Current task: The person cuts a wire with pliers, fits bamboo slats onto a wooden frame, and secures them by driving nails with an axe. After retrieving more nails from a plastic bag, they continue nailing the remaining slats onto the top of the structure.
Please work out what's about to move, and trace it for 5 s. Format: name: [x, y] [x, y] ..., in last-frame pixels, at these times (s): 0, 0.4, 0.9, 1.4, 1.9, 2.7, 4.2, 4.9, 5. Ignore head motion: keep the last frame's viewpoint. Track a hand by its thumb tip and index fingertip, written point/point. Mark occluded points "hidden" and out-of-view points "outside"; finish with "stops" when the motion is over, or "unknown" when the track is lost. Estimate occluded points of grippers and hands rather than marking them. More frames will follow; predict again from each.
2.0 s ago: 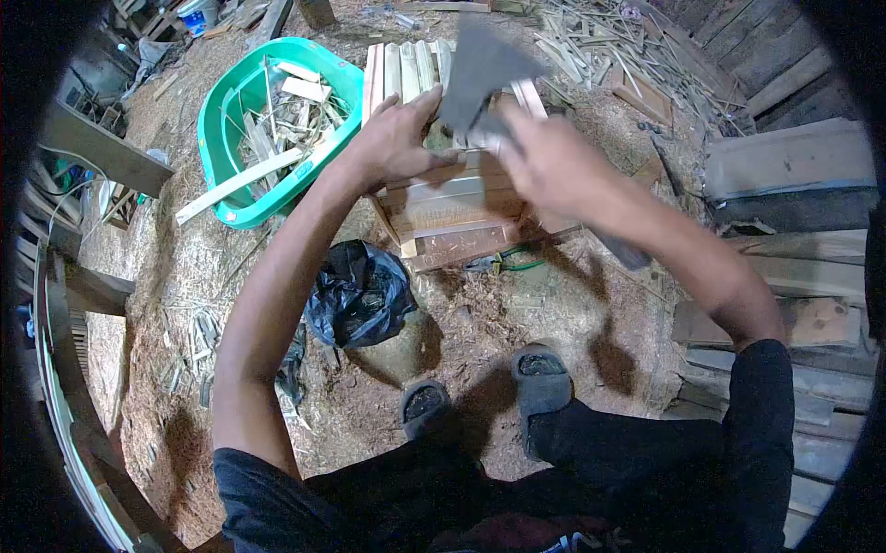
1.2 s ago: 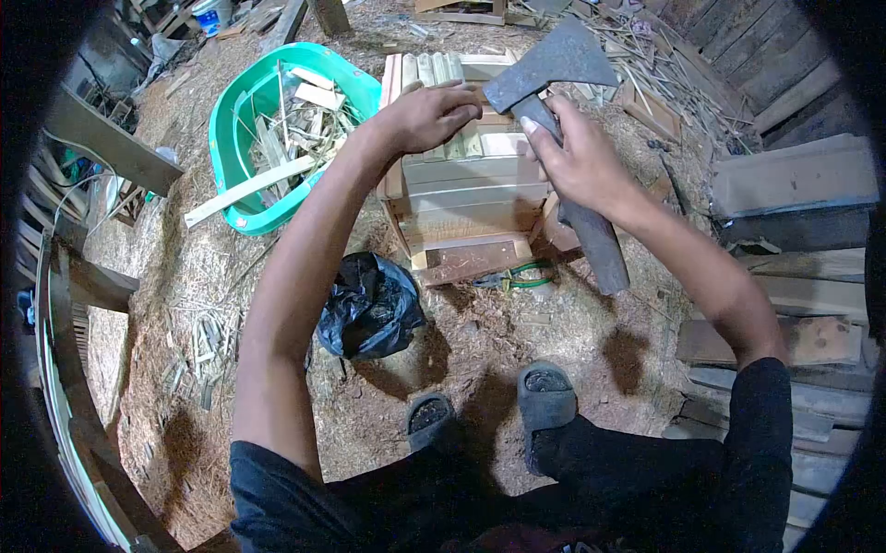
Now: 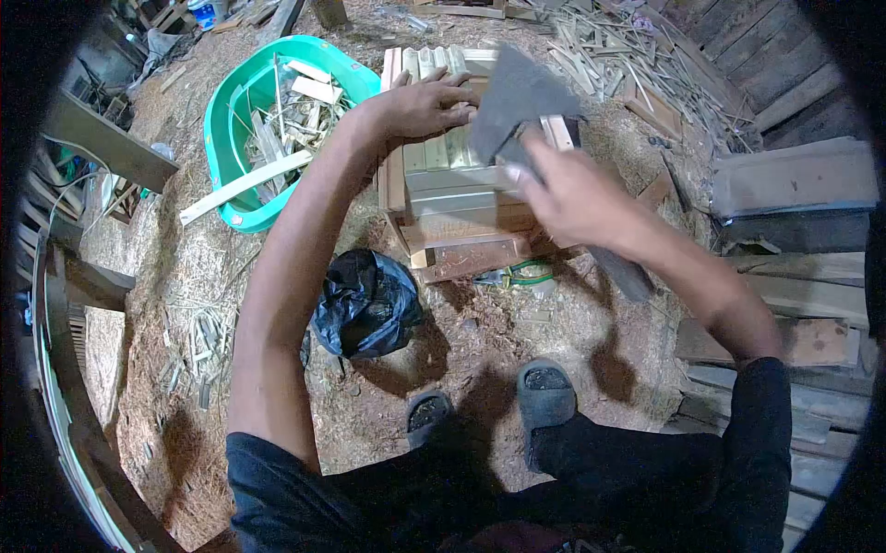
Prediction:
axe with dark handle: [545, 166] [566, 131] [555, 146] [551, 167] [543, 177] [560, 141] [543, 179] [544, 174] [551, 156]
right hand: [518, 163]/[528, 136] [532, 120]/[536, 93] [523, 147]/[531, 129] [522, 168]/[528, 147] [519, 185]/[524, 159] [519, 134]/[530, 113] [514, 184]/[521, 158] [514, 172]/[524, 156] [518, 156]/[526, 142]

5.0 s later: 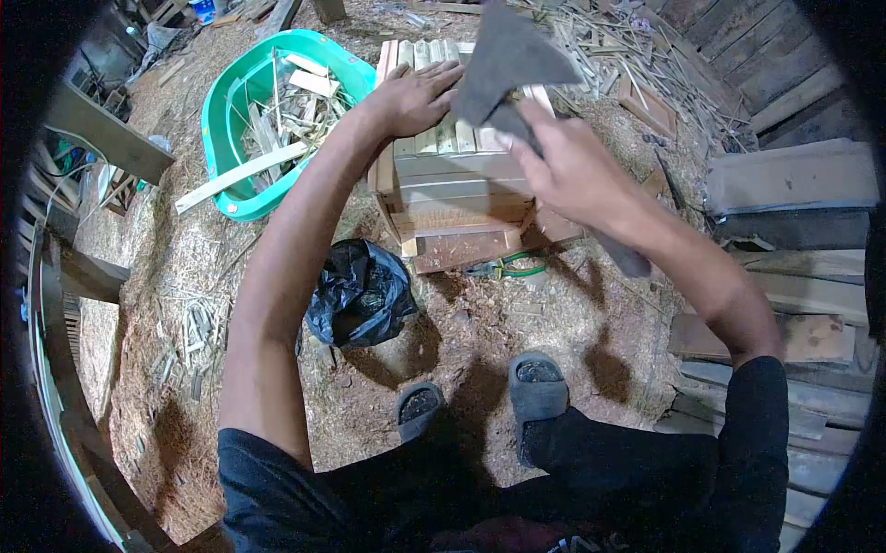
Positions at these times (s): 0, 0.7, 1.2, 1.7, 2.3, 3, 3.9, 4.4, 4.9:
axe with dark handle: [540, 138] [529, 281] [520, 290] stops
wooden frame with bamboo slats: [461, 153] [469, 144] [481, 144] [491, 173] [533, 179] [555, 233] [545, 203] [511, 155] [476, 158]
left hand: [453, 99]/[457, 72] [423, 78]/[391, 97] [415, 94]/[409, 98] [405, 156]/[398, 133] [462, 156]/[462, 155] [482, 199]/[488, 210] [480, 137]/[469, 118] [439, 91]/[441, 98] [402, 98]/[411, 111]
right hand: [508, 140]/[516, 128] [504, 304]/[515, 285] [488, 201]/[494, 193] [469, 115]/[467, 114] [519, 140]/[510, 137] [542, 262]/[539, 235] [523, 167]/[506, 196] [497, 88]/[523, 85] [450, 49]/[446, 50]

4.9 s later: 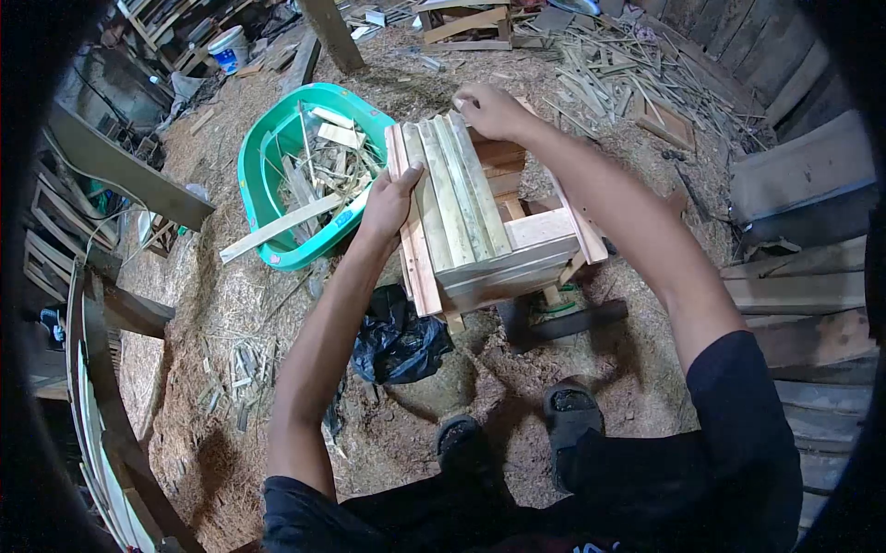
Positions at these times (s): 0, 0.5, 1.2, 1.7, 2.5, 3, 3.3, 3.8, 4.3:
wooden frame with bamboo slats: [487, 214] [491, 210] [493, 212] [493, 213] [512, 191] [560, 201] [580, 204] [584, 204] [554, 166]
left hand: [419, 160]/[429, 169] [418, 158]/[427, 166] [418, 163]/[424, 165] [421, 164]/[423, 165] [456, 151]/[443, 146] [459, 235]/[467, 246] [481, 159]/[509, 192] [498, 142]/[515, 172] [488, 117]/[490, 122]
right hand: [458, 103]/[455, 103] [461, 115]/[450, 107] [458, 115]/[453, 110] [454, 119]/[452, 112] [541, 94]/[558, 108] [623, 130]/[620, 132] [638, 138]/[629, 145] [653, 146]/[639, 155] [632, 129]/[613, 135]

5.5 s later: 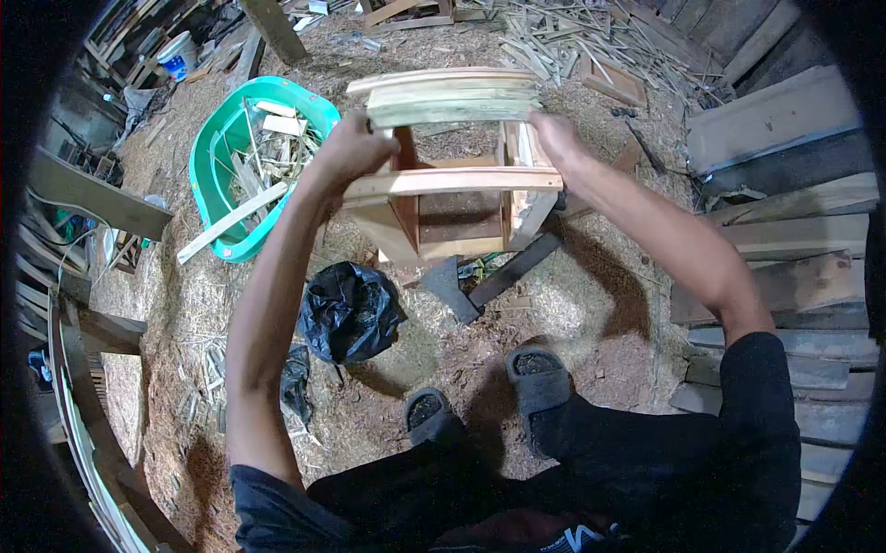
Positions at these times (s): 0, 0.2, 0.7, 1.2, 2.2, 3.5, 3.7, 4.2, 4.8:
wooden frame with bamboo slats: [454, 166] [451, 151] [463, 150] [463, 155] [454, 162] [421, 182] stops
left hand: [394, 145]/[394, 138] [397, 105]/[402, 100] [382, 135]/[372, 132] [413, 134]/[416, 135] [385, 154]/[383, 145] [331, 312]/[331, 294] [332, 311]/[330, 295] [317, 323]/[314, 311] [335, 325]/[331, 321]
right hand: [528, 111]/[513, 126] [523, 128]/[510, 135] [511, 159]/[506, 188] [521, 107]/[527, 120] [514, 115]/[521, 120] [362, 296]/[354, 282] [358, 301]/[348, 285] [345, 318]/[338, 308] [372, 317]/[353, 312]

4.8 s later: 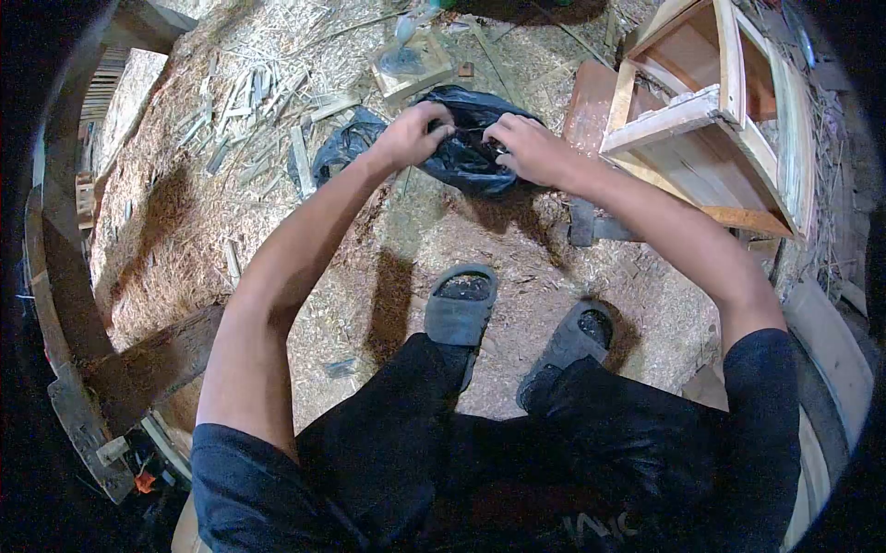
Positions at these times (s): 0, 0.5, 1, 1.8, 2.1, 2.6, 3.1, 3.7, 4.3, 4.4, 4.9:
black plastic bag of nails: [472, 140] [494, 139] [486, 138] [486, 133] [486, 133] [486, 135] stops
left hand: [452, 133]/[448, 124] [485, 148]/[487, 127] [456, 163]/[473, 120] [473, 152]/[478, 122] [473, 152]/[477, 122] [477, 151]/[475, 121] [470, 152]/[476, 120] [467, 168]/[496, 141] [482, 165]/[509, 135] [480, 162]/[505, 133] [472, 160]/[501, 132]
right hand: [504, 159]/[488, 137] [523, 136]/[511, 120] [507, 150]/[493, 115] [493, 117]/[493, 113] [497, 114]/[497, 109] [507, 114]/[507, 103] [534, 158]/[526, 118] [532, 118]/[539, 111] [528, 141]/[529, 129] [528, 142]/[530, 129] [535, 119]/[535, 118]

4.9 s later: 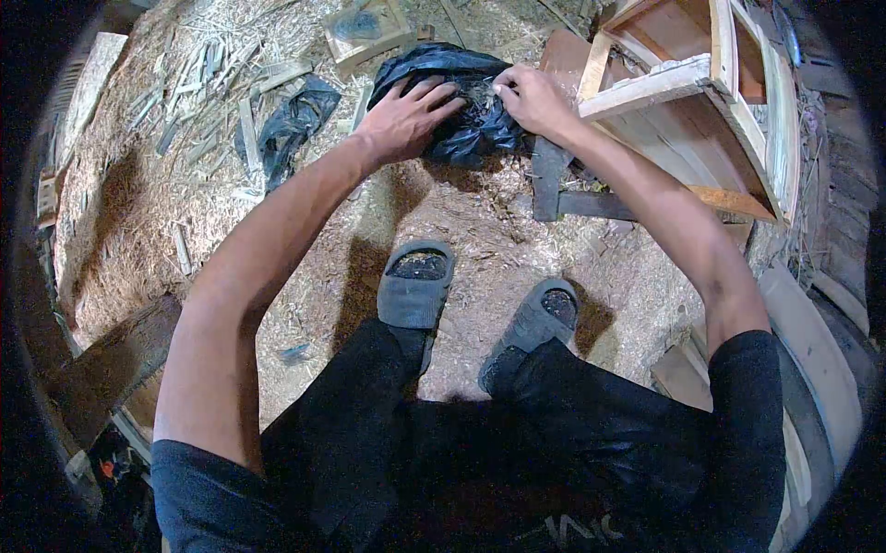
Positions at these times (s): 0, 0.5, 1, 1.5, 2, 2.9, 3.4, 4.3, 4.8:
axe with dark handle: [584, 205] [584, 205] [584, 205] [584, 205] [584, 205] [642, 267] [732, 315] [820, 281] [814, 276]
small metal nail: hidden hidden [491, 91] [504, 93] [548, 100] [584, 127] [818, 179] [783, 169] [779, 169]
left hand: [428, 129]/[460, 98] [432, 128]/[464, 97] [433, 129]/[463, 97] [496, 97]/[494, 92] [542, 97]/[545, 101] [582, 127]/[578, 123] [821, 186]/[809, 165] [784, 164]/[778, 156] [783, 164]/[776, 154]
right hand: [499, 85]/[498, 85] [496, 97]/[495, 85] [496, 91]/[497, 88] [521, 91]/[512, 94] [571, 109]/[545, 116] [615, 270]/[622, 250] [708, 288]/[705, 290] [820, 217]/[798, 199] [811, 214]/[790, 205]

